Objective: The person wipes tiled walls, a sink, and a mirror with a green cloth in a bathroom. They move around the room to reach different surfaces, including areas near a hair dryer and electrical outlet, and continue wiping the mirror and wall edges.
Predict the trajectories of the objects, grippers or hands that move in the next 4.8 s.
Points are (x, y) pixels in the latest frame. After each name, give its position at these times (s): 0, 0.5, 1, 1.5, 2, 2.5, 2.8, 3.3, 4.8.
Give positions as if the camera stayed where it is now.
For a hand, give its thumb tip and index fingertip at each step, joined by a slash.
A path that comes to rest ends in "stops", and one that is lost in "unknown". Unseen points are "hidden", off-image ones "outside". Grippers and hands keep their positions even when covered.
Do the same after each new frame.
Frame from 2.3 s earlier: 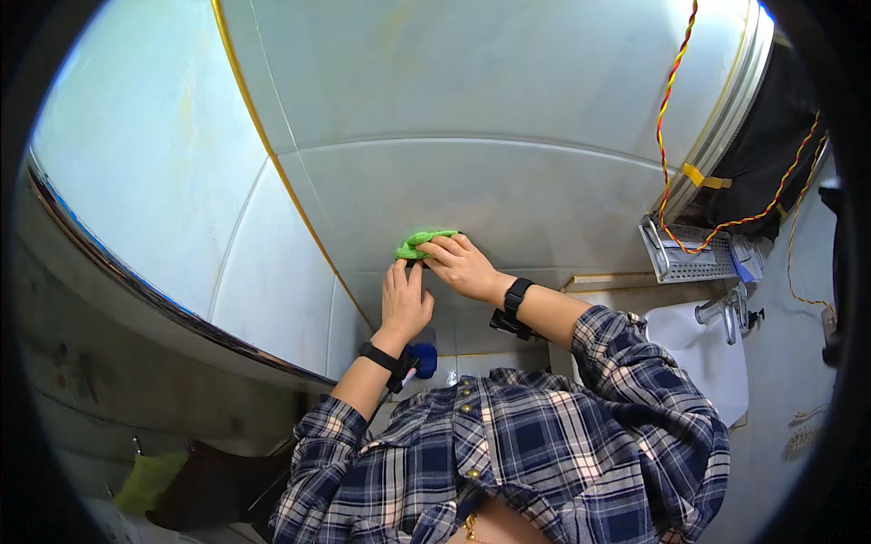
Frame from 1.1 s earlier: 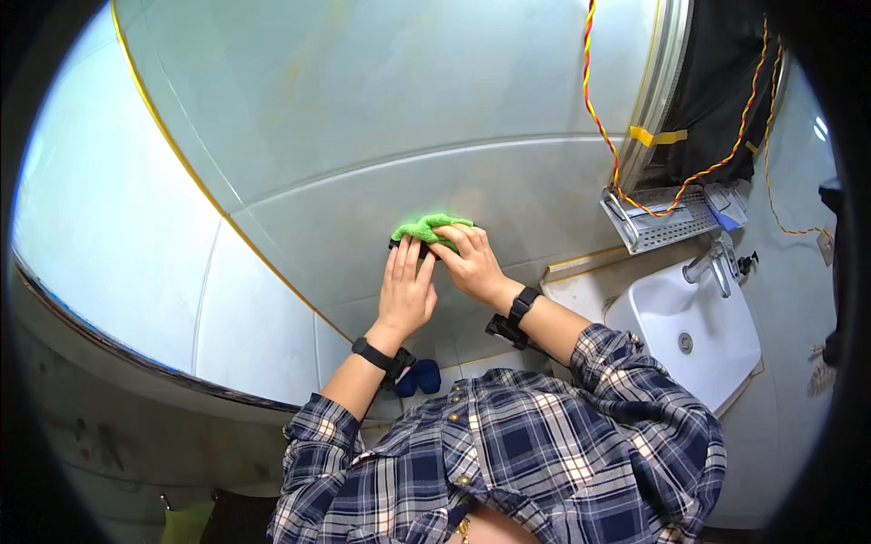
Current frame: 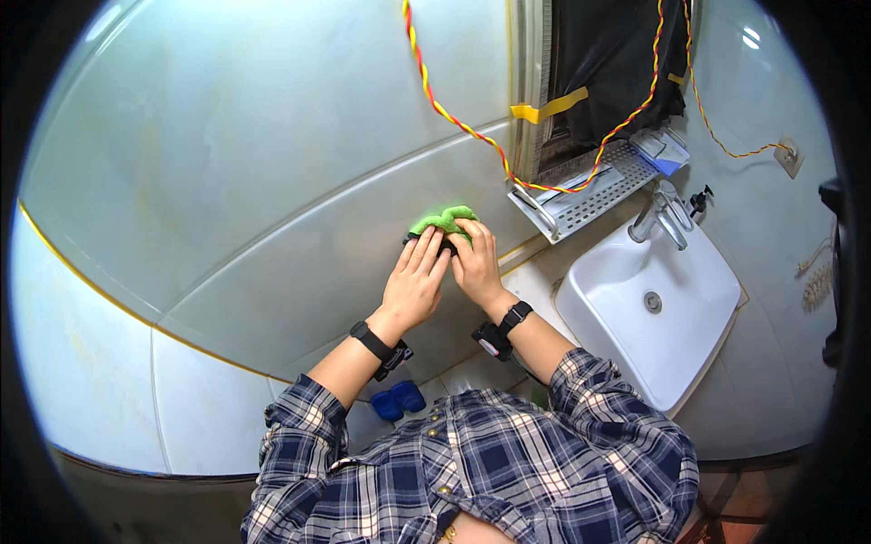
green cleaning cloth with black trim: (442, 223) (456, 243) (451, 270) (414, 317) (463, 276) (419, 308) (378, 328) (358, 334) (434, 290)
left hand: (432, 282)/(447, 245) (439, 292)/(451, 267) (432, 307)/(439, 285) (396, 359)/(401, 338) (450, 332)/(457, 297) (412, 357)/(413, 326) (392, 371)/(383, 340) (381, 372)/(360, 344) (447, 330)/(436, 299)
right hand: (453, 246)/(447, 227) (457, 269)/(460, 248) (446, 291)/(452, 267) (411, 327)/(423, 317) (464, 286)/(475, 273) (418, 317)/(428, 301) (388, 336)/(388, 320) (371, 344)/(364, 329) (443, 298)/(442, 284)

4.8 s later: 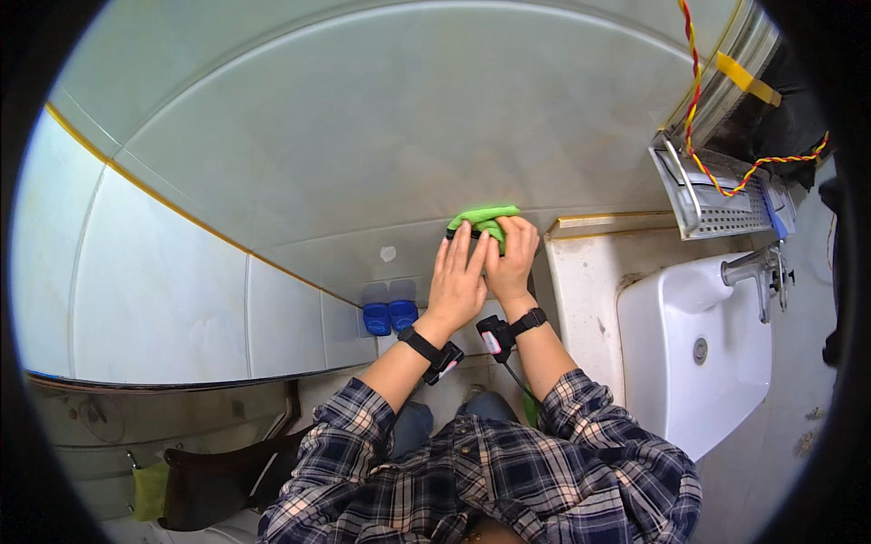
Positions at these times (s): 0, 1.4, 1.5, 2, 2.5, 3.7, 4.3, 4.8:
green cleaning cloth with black trim: (483, 222) (354, 208) (352, 209) (311, 206) (336, 219) (407, 214) (475, 220) (521, 220)
left hand: (477, 277)/(482, 233) (380, 245)/(360, 226) (378, 244)/(356, 227) (363, 255)/(331, 246) (381, 274)/(352, 259) (422, 267)/(412, 243) (465, 266)/(465, 244) (479, 269)/(486, 250)
right hand: (489, 236)/(496, 217) (370, 225)/(356, 216) (367, 228)/(353, 218) (337, 213)/(316, 211) (356, 233)/(342, 224) (418, 235)/(412, 223) (481, 230)/(478, 224) (525, 233)/(528, 224)

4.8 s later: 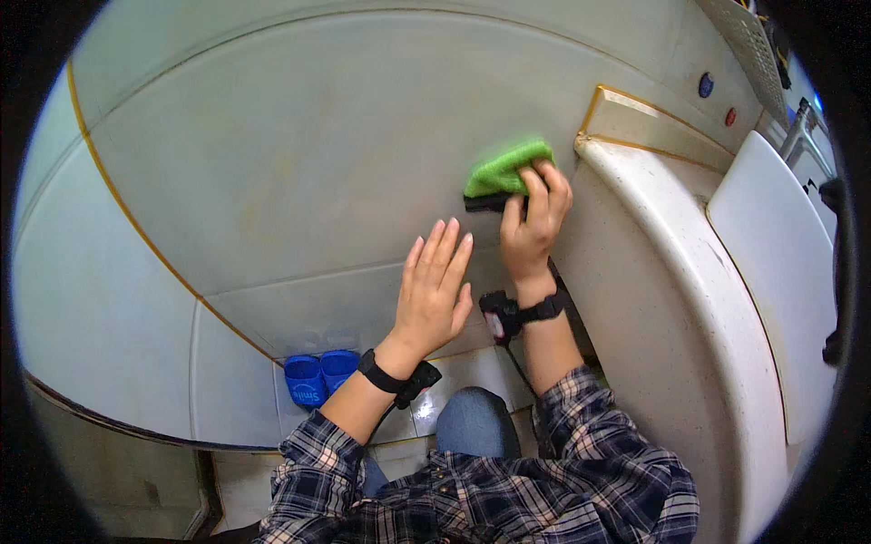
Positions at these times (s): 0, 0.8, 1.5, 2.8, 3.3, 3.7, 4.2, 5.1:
green cleaning cloth with black trim: (506, 174) (339, 288) (427, 318) (260, 292) (470, 239) (448, 225) (501, 187) (445, 202)
left hand: (462, 288)/(468, 239) (361, 349)/(335, 314) (431, 366)/(414, 332) (333, 330)/(280, 313) (470, 294)/(463, 254) (451, 281)/(445, 240) (483, 252)/(489, 210) (435, 266)/(433, 226)
right hand: (517, 197)/(522, 173) (352, 317)/(342, 297) (431, 339)/(422, 331) (284, 317)/(272, 306) (486, 256)/(483, 238) (456, 247)/(455, 227) (496, 207)/(509, 185) (443, 233)/(439, 208)

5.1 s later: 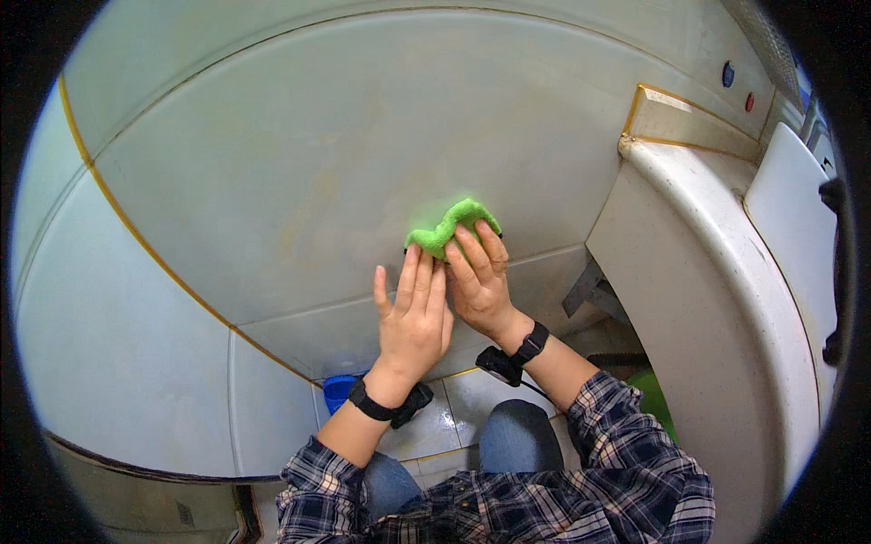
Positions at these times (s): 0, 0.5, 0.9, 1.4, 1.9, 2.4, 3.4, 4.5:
green cleaning cloth with black trim: (450, 231) (351, 263) (275, 282) (169, 327) (94, 330) (131, 237) (157, 194) (407, 208)
left hand: (444, 299)/(438, 258) (390, 332)/(358, 297) (341, 360)/(283, 348) (313, 397)/(246, 406) (277, 399)/(197, 403) (303, 362)/(224, 345) (261, 338)/(182, 304) (438, 318)/(445, 254)
right hand: (451, 264)/(444, 239) (377, 297)/(352, 276) (314, 323)/(283, 301) (235, 374)/(194, 363) (166, 364)/(118, 360) (197, 287)/(145, 270) (203, 241)/(156, 213) (430, 273)/(414, 242)

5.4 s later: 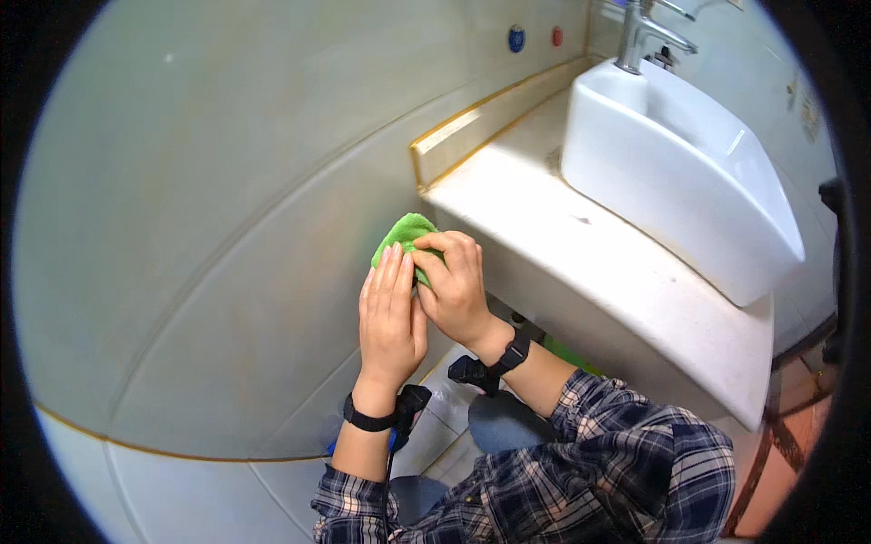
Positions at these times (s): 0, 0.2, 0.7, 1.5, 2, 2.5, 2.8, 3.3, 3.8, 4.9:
green cleaning cloth with black trim: (408, 243) (457, 242) (478, 245) (493, 258) (566, 315) (551, 297) (621, 377) (541, 304) (566, 330) (216, 412)
left hand: (413, 300)/(408, 257) (446, 284)/(447, 243) (461, 271)/(469, 243) (481, 294)/(485, 261) (541, 341)/(552, 306) (534, 325)/(542, 294) (590, 399)/(616, 375) (517, 336)/(534, 305) (544, 362)/(557, 328) (244, 425)/(228, 404)
right hand: (424, 275)/(414, 255) (452, 271)/(451, 249) (474, 272)/(472, 248) (489, 289)/(492, 261) (552, 339)/(557, 308) (545, 325)/(551, 299) (609, 400)/(621, 379) (529, 338)/(542, 306) (558, 363)/(562, 332) (255, 418)/(233, 408)

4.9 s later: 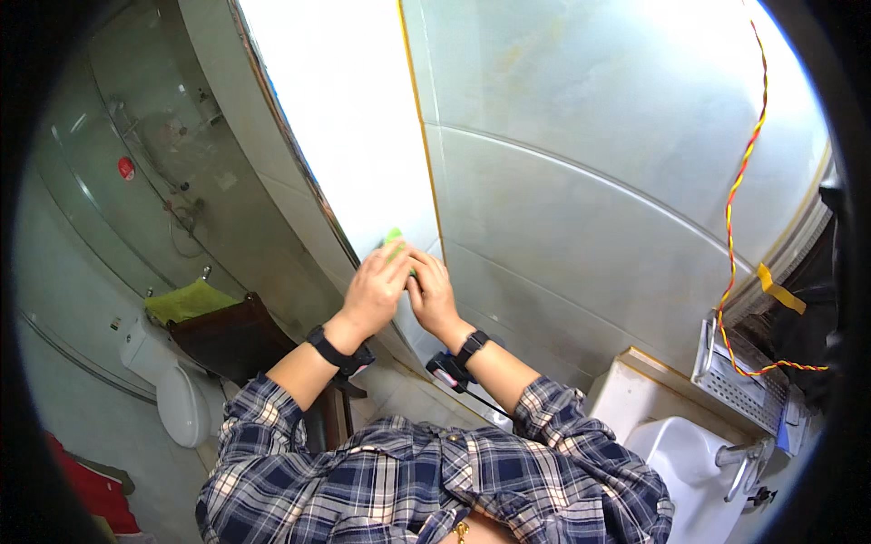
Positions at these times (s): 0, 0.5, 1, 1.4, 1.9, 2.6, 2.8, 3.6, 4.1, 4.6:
green cleaning cloth with black trim: (395, 245) (401, 256) (408, 249) (423, 253) (416, 190) (395, 133) (407, 115) (378, 61) (385, 61) (339, 27)
left hand: (401, 278)/(410, 256) (389, 296)/(399, 268) (402, 294)/(408, 265) (421, 290)/(424, 265) (411, 220)/(414, 195) (389, 171)/(392, 144) (391, 156)/(395, 130) (383, 103)/(388, 72) (383, 107)/(387, 71) (337, 105)/(340, 62)
right hand: (410, 279)/(408, 257) (394, 291)/(401, 265) (399, 277)/(410, 256) (421, 275)/(427, 259) (413, 213)/(418, 194) (395, 167)/(398, 141) (388, 155)/(398, 123) (358, 94)/(369, 60) (363, 93)/(374, 54) (323, 74)/(331, 24)

